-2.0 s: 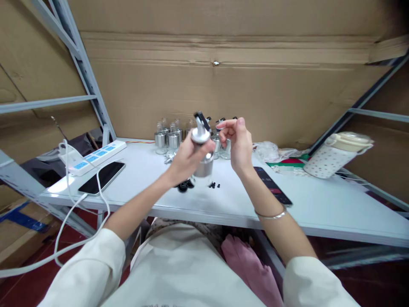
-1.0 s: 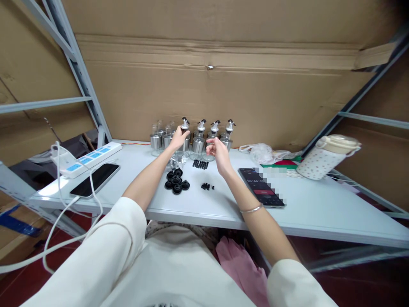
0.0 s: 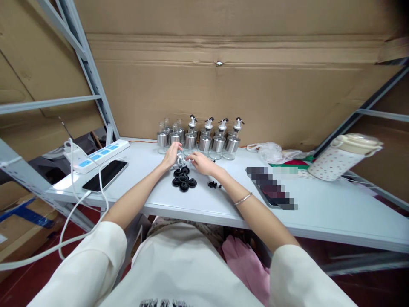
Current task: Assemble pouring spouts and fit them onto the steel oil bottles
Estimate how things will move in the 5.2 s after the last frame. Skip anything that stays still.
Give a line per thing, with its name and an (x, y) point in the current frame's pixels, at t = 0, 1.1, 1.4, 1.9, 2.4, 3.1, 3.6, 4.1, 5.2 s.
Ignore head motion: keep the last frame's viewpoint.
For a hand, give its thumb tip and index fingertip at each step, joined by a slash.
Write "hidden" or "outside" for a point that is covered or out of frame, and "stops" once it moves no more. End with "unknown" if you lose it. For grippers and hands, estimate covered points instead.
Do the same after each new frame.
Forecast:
silver spout body: (181, 159) (196, 158) (198, 160) (200, 161) (198, 163) stops
small black plug: hidden hidden hidden hidden hidden (207, 181) (207, 176) (206, 173) (200, 158)
left hand: (175, 142)/(181, 147) (194, 155)/(195, 153) (198, 158)/(200, 157) (198, 157)/(202, 156) (199, 159)/(198, 158) stops
right hand: (193, 161)/(186, 161) (197, 155)/(196, 155) (197, 156)/(197, 154) (197, 162)/(197, 159) (202, 169)/(206, 170) (204, 177)/(205, 174) (205, 175)/(208, 174) (209, 176)/(204, 172) (199, 160)/(201, 157)

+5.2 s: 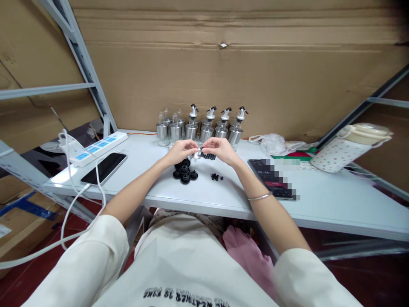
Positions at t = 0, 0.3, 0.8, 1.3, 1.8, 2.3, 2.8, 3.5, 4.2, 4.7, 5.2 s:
silver spout body: (197, 154) (198, 153) (199, 153) (198, 151) (199, 152) (198, 153) (197, 152) (197, 152) (201, 146) (203, 148) (200, 151)
round black cap: hidden hidden hidden hidden hidden hidden hidden (186, 162) (186, 162) (188, 159) (194, 155)
left hand: (200, 151)/(198, 150) (200, 149)/(198, 148) (200, 147)/(199, 147) (199, 147)/(198, 146) (201, 148)/(198, 148) (200, 149)/(198, 148) (200, 148)/(198, 147) (199, 146)/(197, 145) (187, 156)/(189, 156) (188, 157)/(189, 155) (191, 152)/(191, 151)
right hand: (201, 151)/(203, 148) (203, 146)/(201, 145) (200, 143)/(193, 155) (198, 148)/(194, 154) (204, 140)/(206, 144) (203, 142)/(201, 145) (201, 141)/(199, 151) (200, 140)/(193, 152) (200, 145)/(199, 147) (202, 145)/(200, 147) (199, 148)/(196, 150)

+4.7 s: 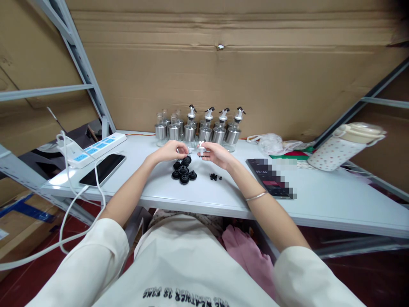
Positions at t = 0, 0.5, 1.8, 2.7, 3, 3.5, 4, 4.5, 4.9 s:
round black cap: (187, 159) (192, 155) (197, 146) (197, 145) (197, 145) (196, 148) stops
left hand: (186, 157)/(187, 156) (190, 152)/(190, 152) (192, 148)/(191, 148) (192, 147)/(190, 146) (193, 150)/(198, 138) (190, 153)/(200, 144) (191, 153)/(197, 145) (189, 154)/(197, 145) (194, 152)/(196, 144)
right hand: (200, 146)/(199, 147) (198, 149)/(195, 150) (204, 139)/(207, 143) (201, 142)/(203, 143) (202, 142)/(204, 144) (200, 143)/(201, 146) stops

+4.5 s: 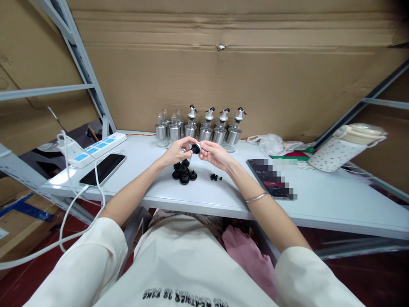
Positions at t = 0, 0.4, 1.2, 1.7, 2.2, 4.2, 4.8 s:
silver spout body: (199, 148) (198, 149) (195, 154) (195, 156) (195, 157) (196, 148) (196, 149)
left hand: (189, 154)/(197, 145) (194, 152)/(196, 144) (193, 153)/(190, 155) (192, 156)/(186, 156) (192, 156)/(186, 156) (193, 156)/(195, 146) (193, 157)/(196, 145)
right hand: (200, 145)/(199, 147) (199, 145)/(201, 146) (195, 153)/(197, 149) stops

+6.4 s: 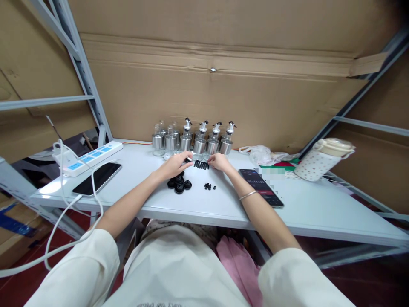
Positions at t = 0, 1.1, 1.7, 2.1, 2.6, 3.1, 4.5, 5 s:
black spout lever: (208, 165) (193, 154) (192, 156) stops
left hand: (192, 164)/(191, 159) (184, 168)/(192, 152) (185, 167)/(193, 153) (186, 165)/(192, 155) (186, 165)/(191, 154) (186, 164)/(191, 154) (187, 157)/(192, 157) (188, 156)/(194, 157)
right hand: (210, 163)/(208, 164) (194, 154)/(195, 153) (194, 155)/(193, 154) (192, 158)/(193, 157) (190, 161)/(193, 158) (191, 158)/(192, 155) (191, 164)/(189, 160) (192, 161)/(189, 159)

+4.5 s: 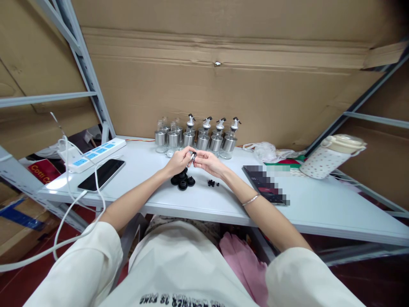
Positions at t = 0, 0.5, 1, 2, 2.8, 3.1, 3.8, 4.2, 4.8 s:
right hand: (195, 160)/(193, 157) (196, 158)/(192, 156) (196, 160)/(193, 158) (195, 151)/(192, 156) (195, 160)/(195, 156) (196, 162)/(191, 154) (192, 163)/(192, 156) (191, 164)/(191, 157) (195, 163)/(193, 155)

